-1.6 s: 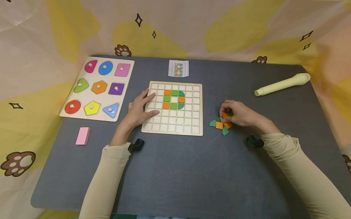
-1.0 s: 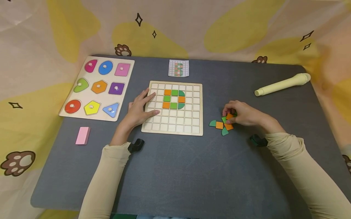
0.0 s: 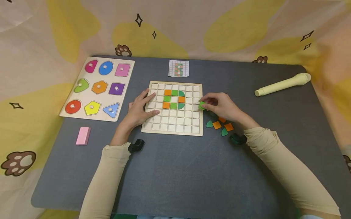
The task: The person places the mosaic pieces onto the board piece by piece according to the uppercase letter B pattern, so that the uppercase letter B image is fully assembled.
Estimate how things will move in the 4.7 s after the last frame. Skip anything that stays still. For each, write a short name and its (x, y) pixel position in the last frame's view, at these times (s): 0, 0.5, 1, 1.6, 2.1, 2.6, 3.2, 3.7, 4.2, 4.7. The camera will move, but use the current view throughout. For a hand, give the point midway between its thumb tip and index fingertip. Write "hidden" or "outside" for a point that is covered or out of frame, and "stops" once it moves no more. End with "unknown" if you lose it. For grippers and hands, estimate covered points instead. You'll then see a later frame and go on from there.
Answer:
light green square tile: (202, 106) (172, 109) (165, 113) stops
orange square tile: (222, 119) (222, 119) (222, 119) (222, 119) (222, 119) (222, 119) (222, 117) (208, 107) (185, 109) (174, 112)
right hand: (199, 105) (171, 108) (164, 111) (177, 113) (203, 116) (217, 121) (216, 117) (205, 107) (183, 107) (173, 110)

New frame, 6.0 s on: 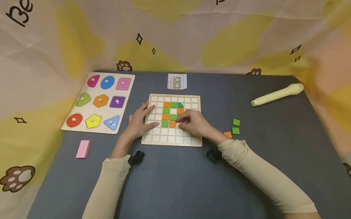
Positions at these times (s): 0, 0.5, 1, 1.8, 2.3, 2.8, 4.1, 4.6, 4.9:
dark green quarter-circle tile: (207, 135) (207, 135) (206, 135) (203, 124) (190, 124) (182, 123) (180, 125) stops
right hand: (176, 124) (199, 123) (203, 136) (198, 124) (187, 123) (179, 122) (196, 124) (222, 123) (228, 125)

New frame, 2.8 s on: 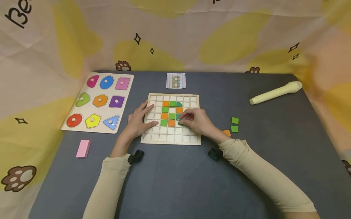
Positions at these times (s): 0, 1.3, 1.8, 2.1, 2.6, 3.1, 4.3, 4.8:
orange square tile: (212, 131) (212, 131) (212, 131) (212, 131) (212, 131) (212, 131) (205, 127) (174, 126)
light green square tile: (235, 120) (235, 120) (235, 120) (236, 121) (229, 126) (225, 124) (217, 127) (217, 127)
right hand: (178, 121) (195, 123) (220, 122) (227, 123) (222, 129) (220, 126) (203, 128) (171, 128)

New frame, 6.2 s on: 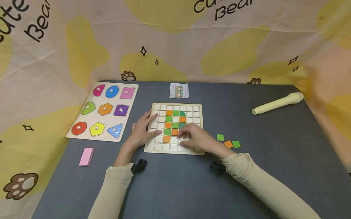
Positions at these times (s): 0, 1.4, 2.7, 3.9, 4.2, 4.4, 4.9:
light green square tile: (220, 137) (220, 137) (182, 138) stops
light green square tile: (236, 144) (236, 144) (236, 144) (230, 144) (229, 144) (230, 144) (225, 144)
right hand: (178, 142) (218, 139) (181, 137) (211, 142) (222, 145) (225, 146) (220, 147)

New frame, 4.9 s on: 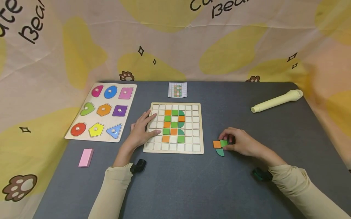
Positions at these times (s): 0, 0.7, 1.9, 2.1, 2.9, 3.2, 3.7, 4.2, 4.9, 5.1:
light green square tile: (224, 144) (202, 136) (165, 146) stops
orange square tile: (217, 144) (217, 144) (217, 144) (217, 144) (217, 144) (209, 143) (193, 140) (173, 144) stops
right hand: (219, 145) (199, 137) (173, 147) (184, 144) (209, 146) (208, 145) (191, 141) (172, 145) (182, 146) (192, 147)

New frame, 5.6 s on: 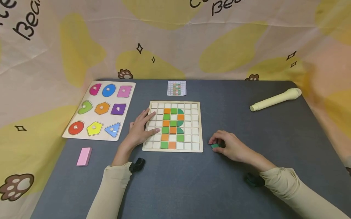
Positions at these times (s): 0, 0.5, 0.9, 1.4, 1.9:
dark green quarter-circle tile: (214, 146) (210, 142) (198, 140) (184, 144) (179, 145)
right hand: (209, 148) (204, 145) (194, 141) (183, 144) (178, 146)

